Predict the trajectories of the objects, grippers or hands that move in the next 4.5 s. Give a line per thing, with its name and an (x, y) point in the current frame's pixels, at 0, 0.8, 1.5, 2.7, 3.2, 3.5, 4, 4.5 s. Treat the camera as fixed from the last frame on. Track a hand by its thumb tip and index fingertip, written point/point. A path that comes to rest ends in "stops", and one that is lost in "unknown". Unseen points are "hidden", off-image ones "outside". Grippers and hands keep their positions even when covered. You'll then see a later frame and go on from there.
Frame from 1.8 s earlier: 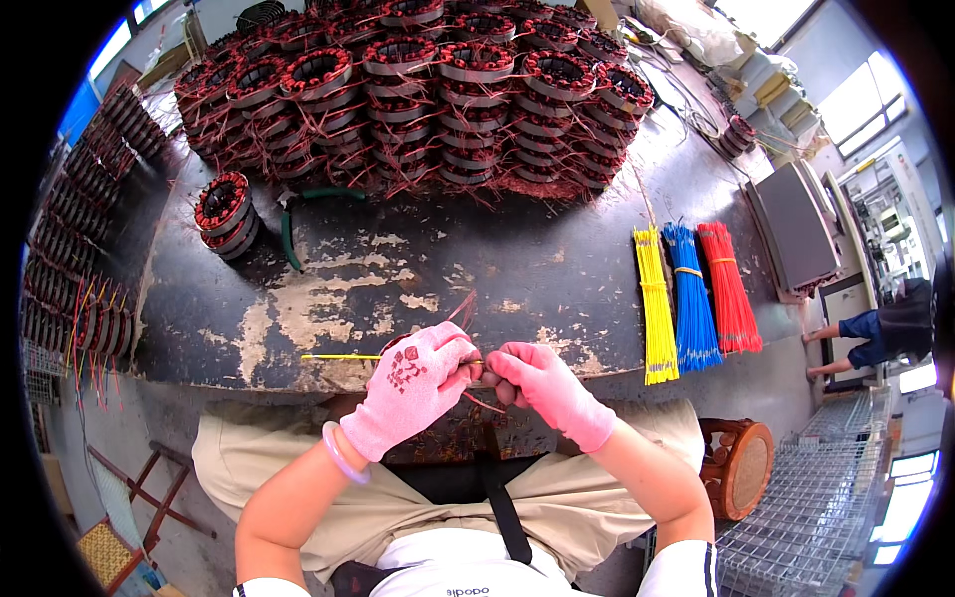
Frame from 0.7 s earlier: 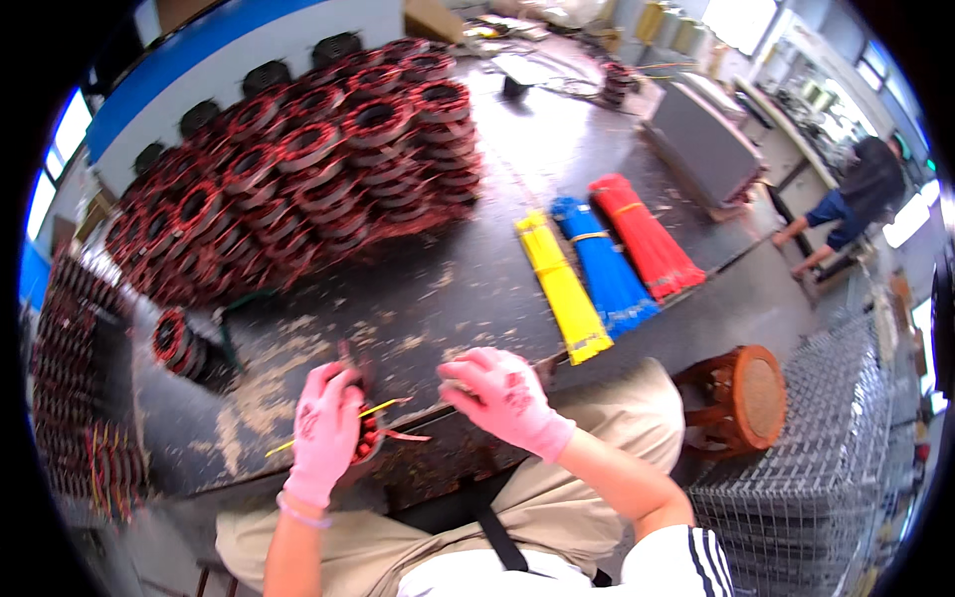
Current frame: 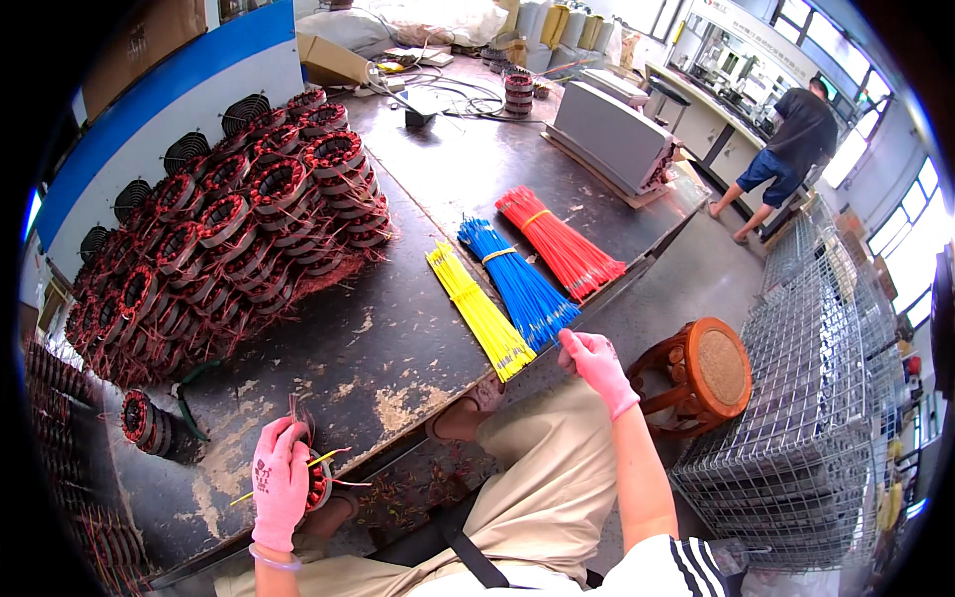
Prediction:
yellow lead wire: (291, 473) (273, 484) (281, 480) (283, 470) stops
blue lead wire: (555, 336) (285, 441) (290, 482) stops
left hand: (298, 449)/(299, 430) (289, 452)/(275, 427) (322, 451)/(315, 434) (347, 452)/(338, 440) stops
right hand: (560, 331)/(562, 360) (327, 433)/(332, 423) (352, 433)/(347, 429) (348, 426)/(348, 424) (363, 444)/(348, 426) (364, 441)/(364, 436) (360, 444)/(351, 430) (360, 443)/(353, 424)

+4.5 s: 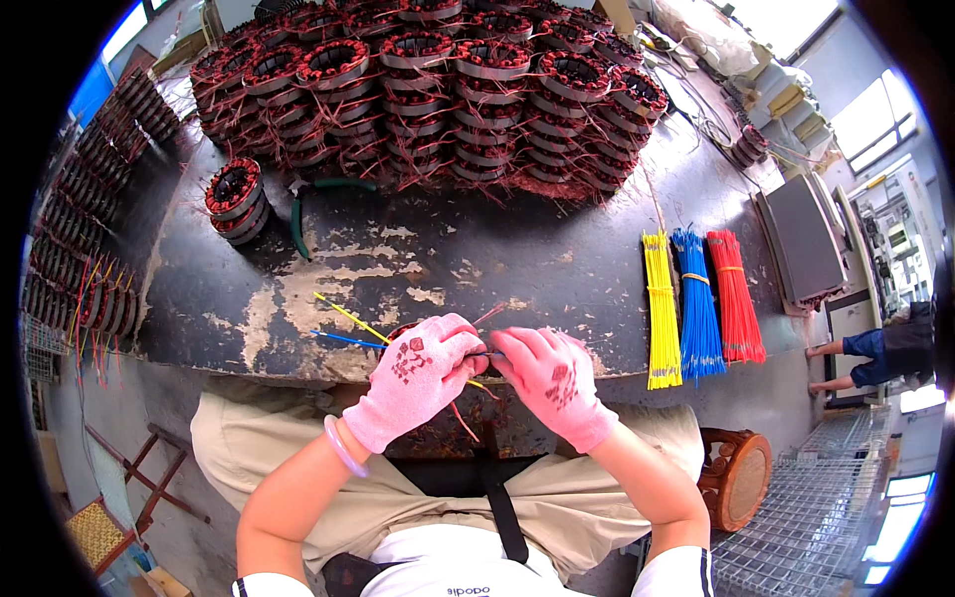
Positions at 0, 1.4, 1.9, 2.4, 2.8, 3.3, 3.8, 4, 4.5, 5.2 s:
yellow lead wire: (389, 342) (407, 349) (392, 337) (392, 337) (398, 337) (406, 311) (407, 307) (378, 321) (382, 343) (364, 320)
blue lead wire: (389, 349) (404, 354) (392, 346) (392, 347) (397, 346) (400, 324) (395, 314) (368, 339) (375, 342) (385, 346)
left hand: (471, 364)/(475, 350) (488, 387)/(496, 372) (470, 370)/(477, 358) (470, 366)/(474, 356) (476, 368)/(480, 356) (498, 352)/(486, 341) (494, 340)/(481, 328) (478, 356)/(472, 339) (450, 356)/(458, 336) (429, 327)/(442, 300)
right hand: (495, 362)/(500, 339) (562, 390)/(558, 399) (491, 367)/(501, 363) (497, 369)/(502, 349) (512, 366)/(513, 359) (522, 338)/(518, 342) (513, 337)/(502, 324) (493, 351)/(492, 333) (506, 303)/(500, 291) (483, 338)/(485, 338)

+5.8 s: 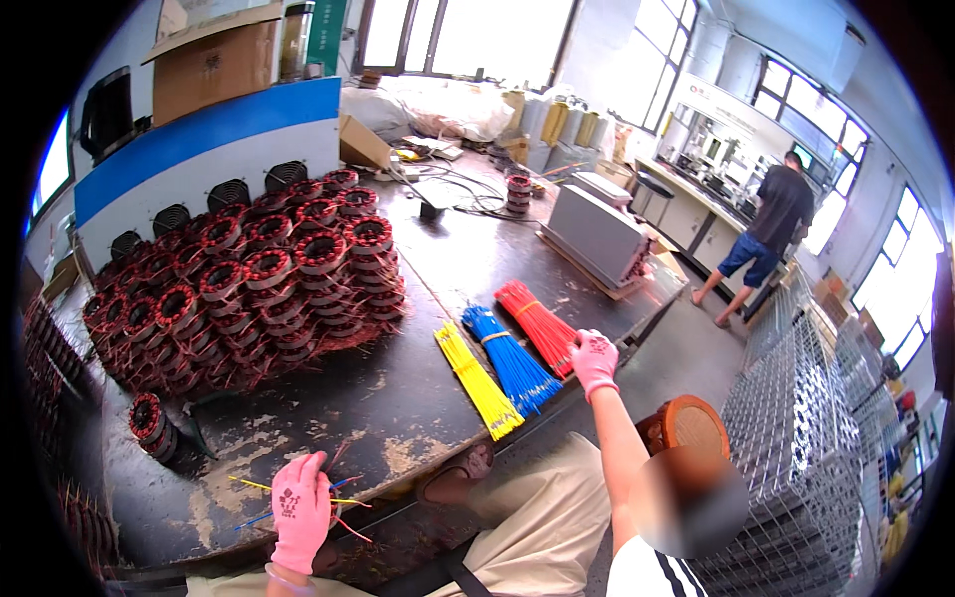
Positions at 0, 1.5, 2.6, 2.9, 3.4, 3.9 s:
red lead wire: (543, 325) (284, 514) (292, 501) stops
left hand: (321, 479)/(319, 459) (321, 473)/(316, 459) (350, 481)/(343, 469) (355, 480)/(347, 473) stops
right hand: (566, 344)/(575, 342) (345, 470)/(342, 466) (354, 462)/(352, 458) (368, 466)/(357, 444) (375, 479)/(373, 478) (369, 471)/(366, 454)

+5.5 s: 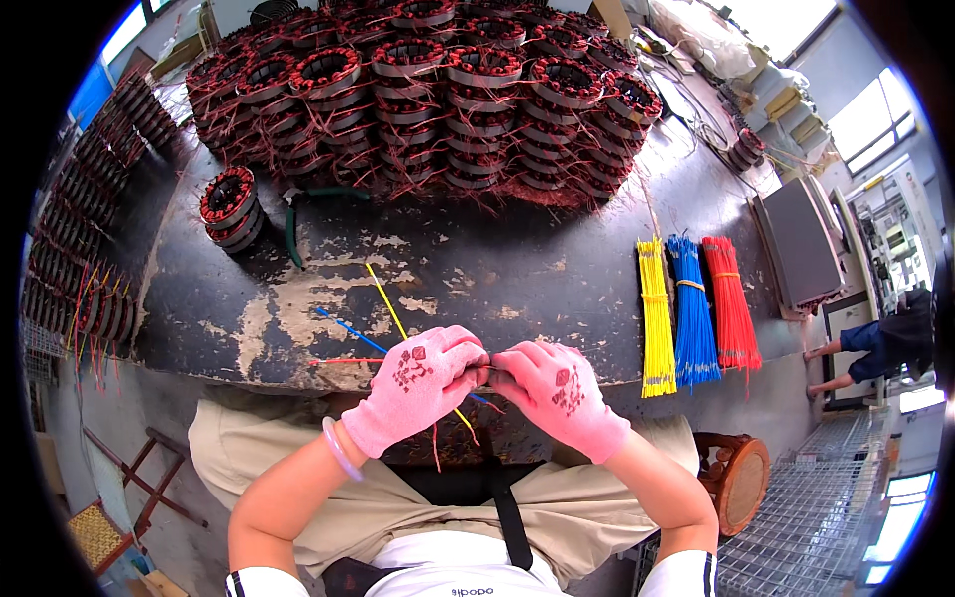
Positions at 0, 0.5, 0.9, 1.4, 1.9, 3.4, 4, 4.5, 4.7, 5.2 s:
ring stator with red copper windings: hidden hidden hidden hidden hidden (362, 361) (354, 320) stops
green-handled cutting pliers: (300, 204) (300, 204) (300, 204) (300, 204) (300, 204) (313, 213) (467, 337) (448, 338) stops
yellow lead wire: (407, 343) (384, 340) (385, 342) (385, 341) (386, 340) (349, 335) (345, 304) stops
blue lead wire: (394, 358) (373, 355) (374, 360) (377, 357) (376, 356) (330, 344) (338, 308) stops
red lead wire: (388, 360) (370, 359) (370, 363) (370, 360) (367, 361) (325, 359) (344, 308) stops
left hand: (476, 377)/(479, 365) (452, 371)/(452, 359) (451, 373)/(455, 365) (450, 375)/(454, 367) (455, 373)/(455, 357) (380, 404)/(377, 326) (368, 368)/(360, 286) stops
right hand: (497, 379)/(504, 365) (488, 377)/(490, 352) (479, 373)/(472, 391) (479, 367)/(483, 369) (485, 376)/(465, 357) (315, 237)/(356, 214) (497, 350)/(466, 361) (459, 348)/(439, 367) stops

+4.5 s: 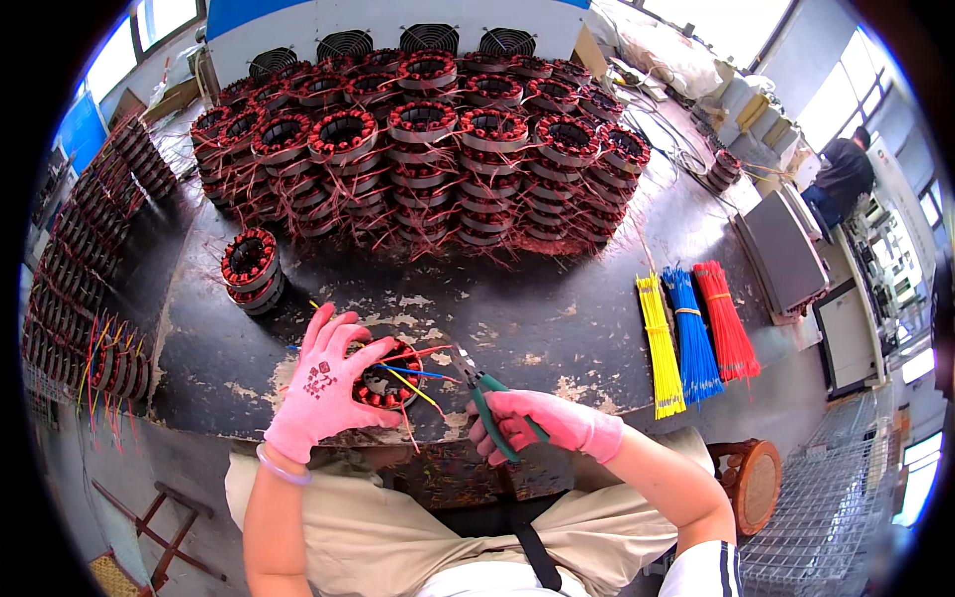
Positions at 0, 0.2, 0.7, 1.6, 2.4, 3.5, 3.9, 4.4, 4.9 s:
yellow lead wire: (373, 360) (374, 362) (375, 359) (366, 365) (365, 366) (365, 375) (359, 380) stops
red lead wire: (376, 361) (375, 364) (373, 362) (360, 371) (362, 372) (360, 386) stops
left hand: (395, 420)/(391, 345) (394, 421)/(390, 345) (398, 420)/(391, 340) (389, 417)/(382, 338) (390, 417)/(382, 339) (390, 416)/(369, 340) (399, 406)/(350, 339) stops
right hand: (490, 395)/(469, 414) (482, 389)/(465, 408) (484, 394)/(468, 412) (486, 399)/(468, 417) (478, 400)/(465, 413) (476, 392)/(457, 415) (491, 390)/(467, 409) (476, 397)/(457, 421) (469, 390)/(455, 415)

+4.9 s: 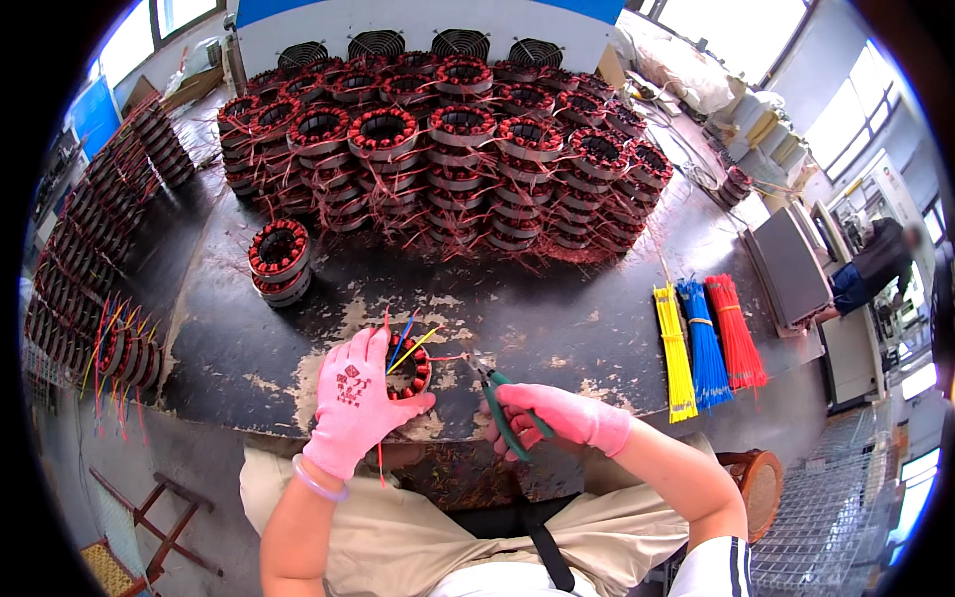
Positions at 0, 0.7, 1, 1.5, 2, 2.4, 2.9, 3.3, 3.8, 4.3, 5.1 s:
ring stator with red copper windings: (395, 367) (332, 371) (318, 370) (319, 365) (102, 352) (109, 336) (111, 340) (116, 343) (110, 340) (109, 340) (113, 325)
green-handled cutting pliers: (494, 385) (441, 308) (347, 265) stops
yellow lead wire: (385, 373) (320, 374) (307, 370) (307, 365) (108, 342) (97, 326) (98, 332) (100, 330) (95, 325) hidden hidden
blue lead wire: (388, 366) (326, 366) (310, 363) (311, 360) (100, 340) (93, 327) (94, 334) (97, 330) (93, 325) hidden hidden
red lead wire: (384, 384) (321, 379) (304, 370) (305, 365) (95, 349) (92, 340) (93, 343) (96, 341) (92, 337) hidden hidden
left hand: (423, 400)/(380, 328) (358, 403)/(327, 330) (338, 398)/(309, 328) (348, 396)/(314, 324) (141, 371)/(96, 312) (117, 336)/(88, 306) (118, 328)/(88, 309) (118, 318)/(89, 308) (119, 330)/(84, 308) (129, 348)/(85, 309) (315, 255)/(296, 241)
right hand: (498, 389)/(480, 414) (444, 344)/(463, 315) (365, 297)/(382, 263) (492, 297)/(482, 264) (492, 399)/(476, 355) stops

